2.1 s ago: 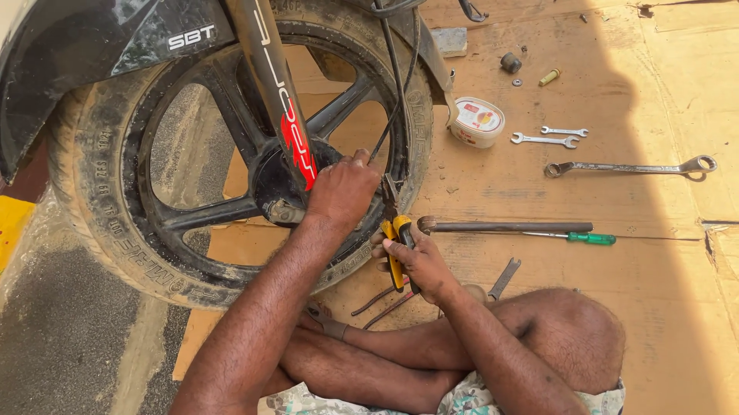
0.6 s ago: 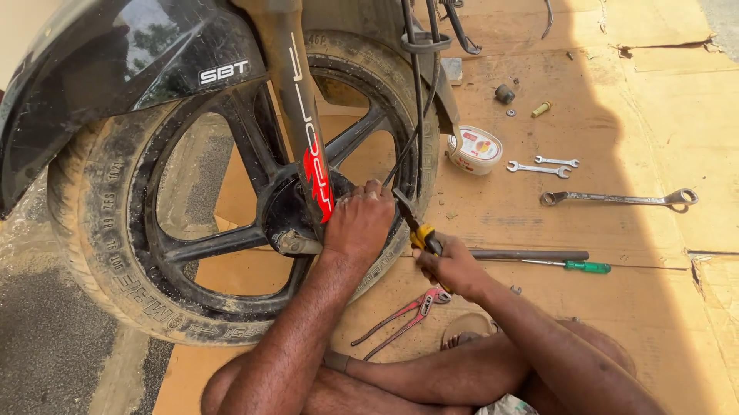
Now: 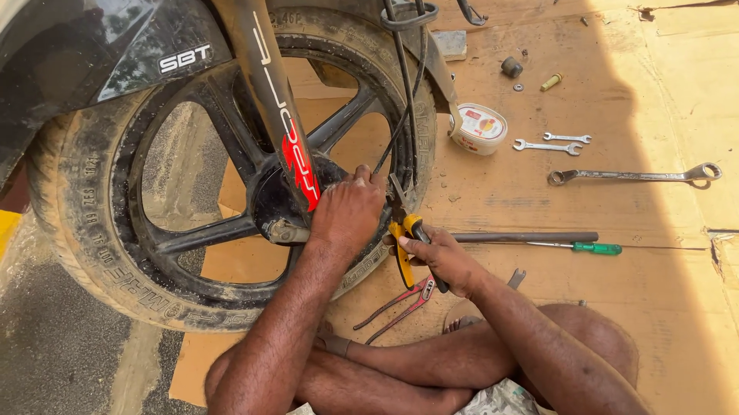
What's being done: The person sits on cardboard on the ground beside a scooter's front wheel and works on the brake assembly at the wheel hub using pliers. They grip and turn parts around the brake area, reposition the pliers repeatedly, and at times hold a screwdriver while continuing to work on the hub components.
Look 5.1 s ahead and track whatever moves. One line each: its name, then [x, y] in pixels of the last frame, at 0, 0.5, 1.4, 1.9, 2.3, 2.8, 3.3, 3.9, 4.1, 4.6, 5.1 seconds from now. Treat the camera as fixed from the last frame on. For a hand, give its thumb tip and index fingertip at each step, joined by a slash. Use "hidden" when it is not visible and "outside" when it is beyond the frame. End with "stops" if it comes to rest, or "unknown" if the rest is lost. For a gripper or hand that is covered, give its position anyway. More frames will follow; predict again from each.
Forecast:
yellow and black pliers: [406, 231] [404, 225] [407, 231] [410, 235] [402, 252] [407, 254] [411, 242] [417, 239] [425, 242] [422, 221] [421, 228]
black cable with frayed wire end: [409, 98] [408, 100] [414, 115] [420, 118] [411, 107] [410, 108] [413, 107] [408, 110] [395, 107] [411, 107] [417, 112]
left hand: [369, 193]/[367, 192] [369, 195]/[366, 194] [369, 192]/[370, 191] [426, 300]/[392, 264] [435, 311]/[407, 260] [381, 221]/[394, 190] [382, 194]/[381, 190] [379, 199]/[380, 189] [377, 202]/[378, 195] [383, 210]/[385, 202] [329, 262]/[323, 256]
right hand: [403, 240]/[393, 237] [396, 242]/[398, 244] [397, 243]/[404, 248] [398, 245]/[405, 257] [396, 265]/[388, 262] [401, 262]/[396, 265] [405, 252]/[400, 259] [416, 242]/[407, 254] [434, 238]/[409, 255] [422, 238]/[431, 219] [417, 241]/[430, 227]

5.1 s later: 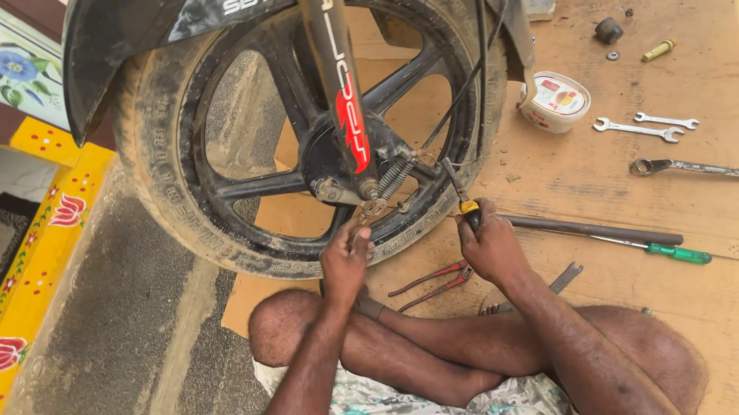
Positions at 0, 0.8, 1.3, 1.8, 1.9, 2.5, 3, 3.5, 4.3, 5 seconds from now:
yellow and black pliers: [468, 206] [485, 202] [472, 223] [455, 223] [453, 222] [443, 237] [450, 233] [450, 230] [453, 225] [465, 213]
black cable with frayed wire end: [483, 75] [508, 62] [488, 64] [483, 63] [483, 63] [433, 60] [453, 68] [459, 71] [479, 72] [492, 59]
left hand: [366, 229]/[361, 222] [363, 224]/[372, 226] [368, 226]/[373, 229] [392, 234]/[387, 227] [404, 240]/[398, 230] [423, 262]/[420, 257] [415, 252]/[416, 249] [416, 201]/[420, 184] [418, 163]/[416, 164] [420, 163]/[421, 168]
right hand: [461, 220]/[478, 206] [465, 225]/[469, 217] [460, 239]/[459, 231] [447, 236]/[442, 223] [447, 233]/[442, 223] [456, 234]/[424, 248] [442, 243]/[449, 242] [441, 241]/[443, 235] [443, 232]/[445, 232] [448, 226]/[449, 227]

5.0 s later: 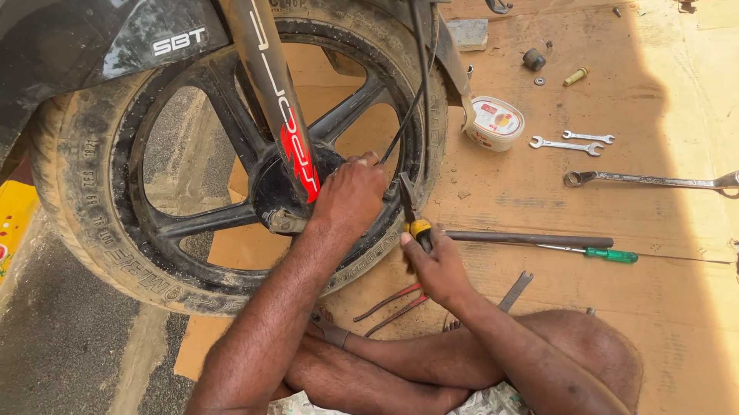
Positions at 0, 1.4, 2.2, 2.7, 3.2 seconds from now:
yellow and black pliers: [418, 227] [414, 235] [411, 244] [404, 236] [420, 222]
black cable with frayed wire end: [425, 86] [418, 93] [393, 101] [412, 102] [427, 93]

